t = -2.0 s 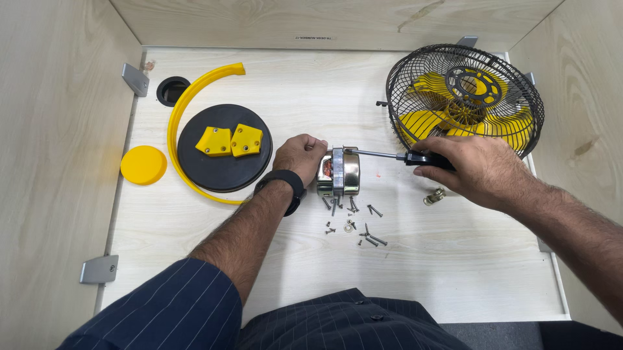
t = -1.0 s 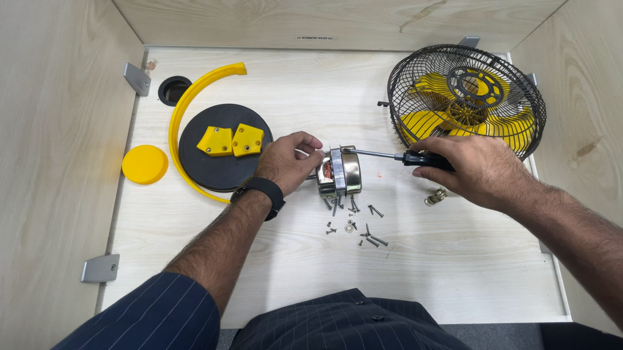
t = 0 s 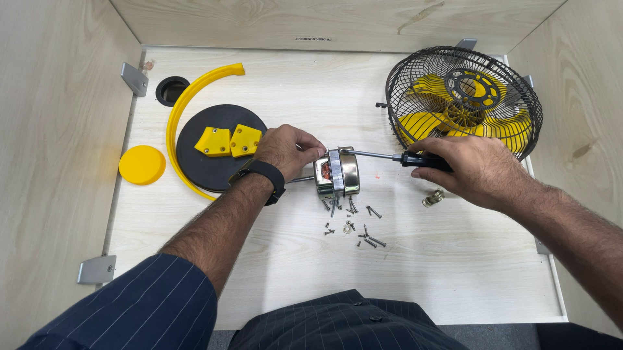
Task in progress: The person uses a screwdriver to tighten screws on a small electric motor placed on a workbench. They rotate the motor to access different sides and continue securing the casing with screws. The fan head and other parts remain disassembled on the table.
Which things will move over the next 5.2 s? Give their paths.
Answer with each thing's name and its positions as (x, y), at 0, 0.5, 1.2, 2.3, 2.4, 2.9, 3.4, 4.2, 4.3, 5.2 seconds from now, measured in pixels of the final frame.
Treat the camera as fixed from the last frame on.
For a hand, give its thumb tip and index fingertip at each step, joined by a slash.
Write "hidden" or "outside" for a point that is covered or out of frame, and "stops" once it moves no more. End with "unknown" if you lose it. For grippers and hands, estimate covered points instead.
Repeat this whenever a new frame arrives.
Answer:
black-handled screwdriver: (404, 158) (405, 158) (405, 155) (403, 156) (403, 154) (411, 170) (408, 187) (412, 180) (412, 185) (408, 196)
small metal electric motor: (336, 173) (336, 172) (337, 172) (336, 174) (336, 175) (341, 175) (341, 182) stops
left hand: (320, 154)/(319, 152) (320, 151)/(310, 157) (324, 152)/(315, 160) (318, 159)/(318, 157) (318, 158)/(319, 157) (331, 150)/(328, 152) (333, 157)/(330, 162) (333, 155)/(328, 163) (336, 152)/(332, 159) (333, 151)/(341, 154)
right hand: (416, 176)/(422, 154) (417, 177)/(423, 154) (416, 172)/(419, 151) (415, 172)/(417, 149) (414, 170)/(417, 146) (419, 186)/(425, 164) (418, 203)/(427, 186) (421, 197)/(427, 173) (422, 201)/(427, 180) (418, 213)/(421, 186)

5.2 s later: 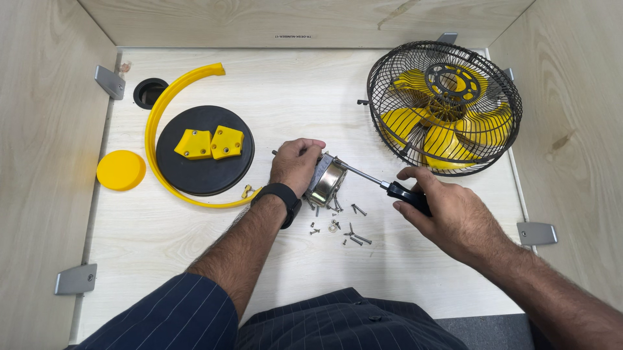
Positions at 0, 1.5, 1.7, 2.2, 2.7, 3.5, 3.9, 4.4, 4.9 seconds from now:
black-handled screwdriver: (391, 189) hidden (441, 238) (437, 238) (431, 229) (491, 227) (420, 197) (396, 208) (393, 209)
small brass-colored metal bracket: (418, 190) (418, 190) (418, 190) (418, 190) (401, 185) (422, 177) stops
left hand: (315, 146)/(324, 148) (330, 150)/(337, 149) stops
right hand: (402, 205)/(404, 178) (398, 237)/(405, 209) (413, 249)/(463, 234) (441, 263)/(455, 255) (442, 240)/(446, 240) (501, 239)/(522, 244) (420, 212)/(434, 200) (399, 225)/(407, 214) (395, 226)/(401, 211)

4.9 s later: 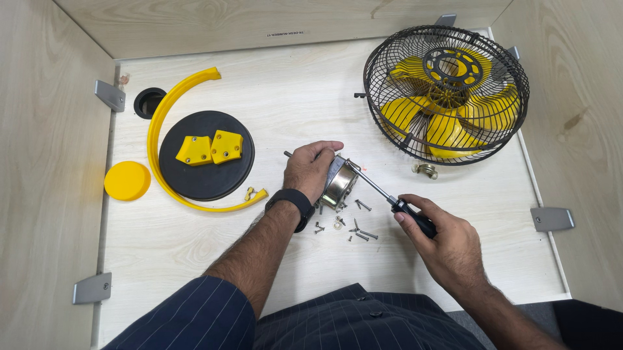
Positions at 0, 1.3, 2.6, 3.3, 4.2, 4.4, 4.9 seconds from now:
black-handled screwdriver: (397, 204) (405, 183) (411, 179) (407, 188) stops
left hand: (329, 150)/(340, 150) (324, 147)/(344, 148) (326, 146)/(338, 136) stops
right hand: (400, 221)/(406, 205) (412, 202)/(424, 193) (422, 197)/(434, 181) (422, 203)/(424, 189) (423, 209)/(424, 180) (421, 207)/(429, 194) (421, 213)/(432, 200)

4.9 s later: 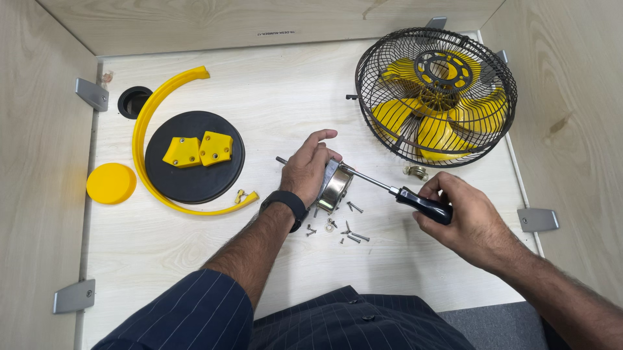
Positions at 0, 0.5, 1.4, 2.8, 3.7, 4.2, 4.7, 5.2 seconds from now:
right hand: (415, 215)/(426, 202) (399, 221)/(425, 197) (426, 191)/(428, 191) (418, 214)/(438, 199) (424, 205)/(430, 213) (424, 207)/(427, 207) (430, 207)/(429, 200) (434, 213)/(437, 211)

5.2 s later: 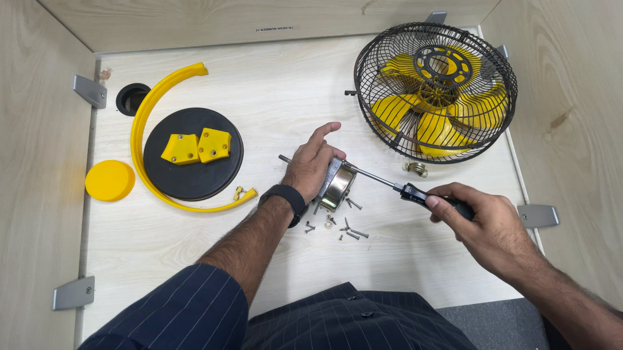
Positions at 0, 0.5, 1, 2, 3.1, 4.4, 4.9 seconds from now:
black-handled screwdriver: (405, 191) (405, 191) (408, 189) (406, 198) (408, 203) (406, 209) (403, 213)
left hand: (328, 147)/(338, 127) (326, 147)/(343, 132) (329, 147)/(343, 132) (329, 150)/(339, 128) (332, 153)/(336, 121) (334, 155)/(324, 112) (336, 156)/(325, 119)
right hand: (436, 209)/(439, 207) (425, 198)/(426, 204) (422, 209)/(439, 199) (417, 220)/(426, 200) (421, 225)/(437, 214) (412, 247)/(428, 216) (418, 214)/(410, 234)

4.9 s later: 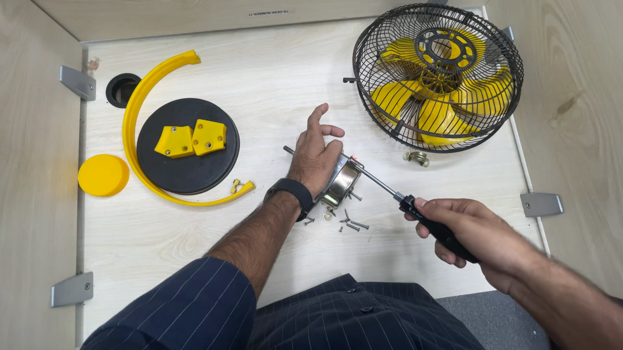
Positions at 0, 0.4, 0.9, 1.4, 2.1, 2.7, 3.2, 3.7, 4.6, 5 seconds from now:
black-handled screwdriver: (405, 202) (408, 199) (406, 195) (403, 198) (407, 184) (406, 177) (404, 177) (407, 180) (409, 179) (397, 174)
small metal electric motor: (336, 179) (338, 178) (335, 178) (336, 175) (337, 170) (335, 166) (334, 162) (336, 163) (336, 162) (331, 154)
left hand: (336, 145)/(324, 107) (339, 149)/(339, 150) (342, 221)/(337, 153) (344, 214)/(335, 155) (344, 206)/(337, 147) (339, 204)/(335, 142) (347, 198)/(335, 140) (343, 201)/(336, 141) (340, 203)/(336, 142) (341, 190)/(329, 132)
right hand: (420, 203)/(412, 223) (416, 222)/(427, 204) (418, 219)/(428, 205) (415, 202)/(417, 216) (421, 206)/(428, 195) (419, 196)/(428, 183) (415, 199)/(422, 173) (419, 190)/(418, 194) (411, 191)/(423, 181) (397, 178)/(407, 195)

